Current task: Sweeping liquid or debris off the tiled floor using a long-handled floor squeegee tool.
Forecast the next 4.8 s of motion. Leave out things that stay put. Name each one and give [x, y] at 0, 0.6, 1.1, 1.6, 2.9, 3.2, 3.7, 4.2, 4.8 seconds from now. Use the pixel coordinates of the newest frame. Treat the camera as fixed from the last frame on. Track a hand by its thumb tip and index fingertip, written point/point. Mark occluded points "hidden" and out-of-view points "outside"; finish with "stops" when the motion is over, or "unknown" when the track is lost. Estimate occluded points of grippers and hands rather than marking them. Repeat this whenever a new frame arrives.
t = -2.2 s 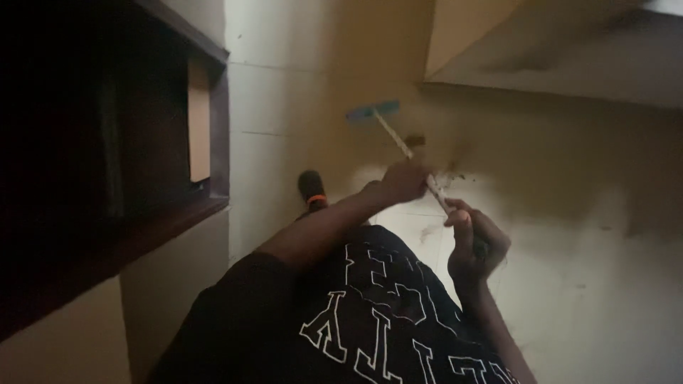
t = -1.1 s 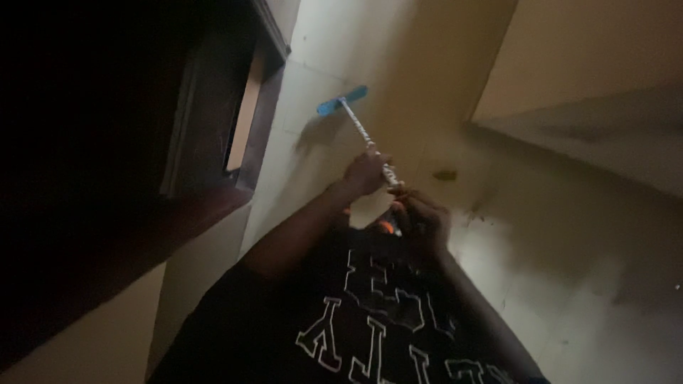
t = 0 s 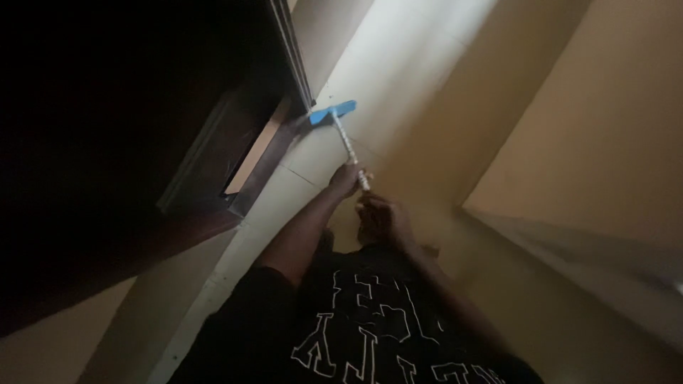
long-handled blue broom / floor squeegee: [348, 145] [355, 144] [368, 172] [327, 185] [288, 246] [266, 254] [294, 262] [303, 243] [362, 272]
left hand: [367, 164]/[367, 170] [388, 165]/[386, 163] [411, 188]/[405, 191] [389, 188]/[376, 197] [348, 246]/[337, 248] [321, 248]/[313, 247] [347, 249]/[340, 250] [353, 250]/[343, 251] [398, 270]/[386, 268]
right hand: [375, 213]/[374, 203] [418, 183]/[415, 184] [435, 200]/[432, 197] [393, 215]/[388, 208] [364, 278]/[365, 273] [357, 281]/[359, 276] [360, 287]/[364, 282] [353, 279]/[356, 279] [408, 314]/[408, 311]

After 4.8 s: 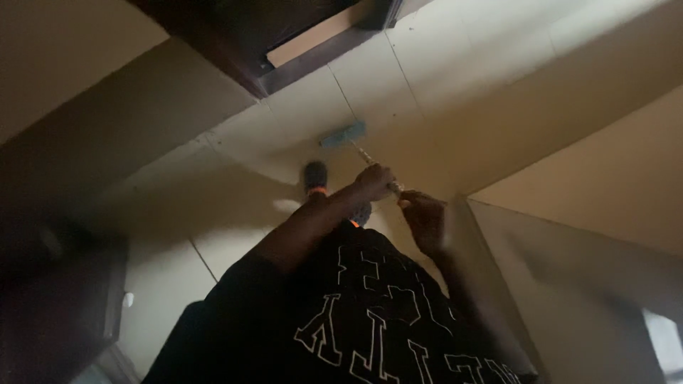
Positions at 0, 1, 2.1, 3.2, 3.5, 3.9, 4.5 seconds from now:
long-handled blue broom / floor squeegee: [367, 159] [359, 164] [397, 158] [403, 161] [397, 174] [404, 223] [359, 197]
left hand: [393, 188]/[382, 182] [379, 209]/[378, 201] [407, 212]/[405, 204] [402, 202]/[399, 200] [400, 214]/[399, 210] [405, 261]/[408, 249] [370, 228]/[372, 224]
right hand: [401, 193]/[399, 196] [390, 215]/[386, 215] [418, 235]/[412, 234] [410, 235]/[407, 237] [392, 240]/[396, 237] [426, 312]/[420, 320] [383, 268]/[390, 268]

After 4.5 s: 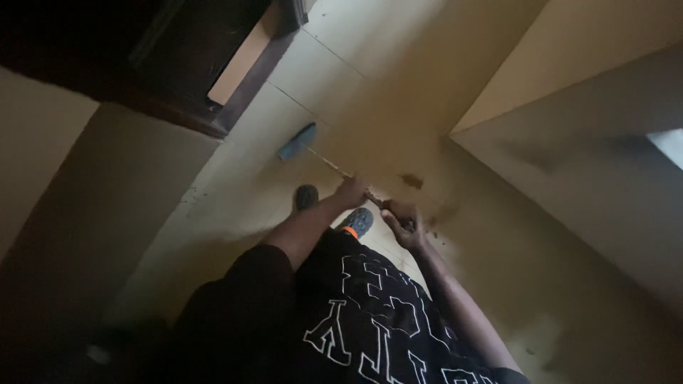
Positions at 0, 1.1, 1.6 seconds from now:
long-handled blue broom / floor squeegee: [336, 170] [278, 197] [264, 217]
left hand: [365, 198]/[365, 194] [325, 213]/[321, 209] [323, 233]/[318, 225]
right hand: [383, 216]/[390, 214] [310, 231]/[320, 239] [286, 265]/[302, 270]

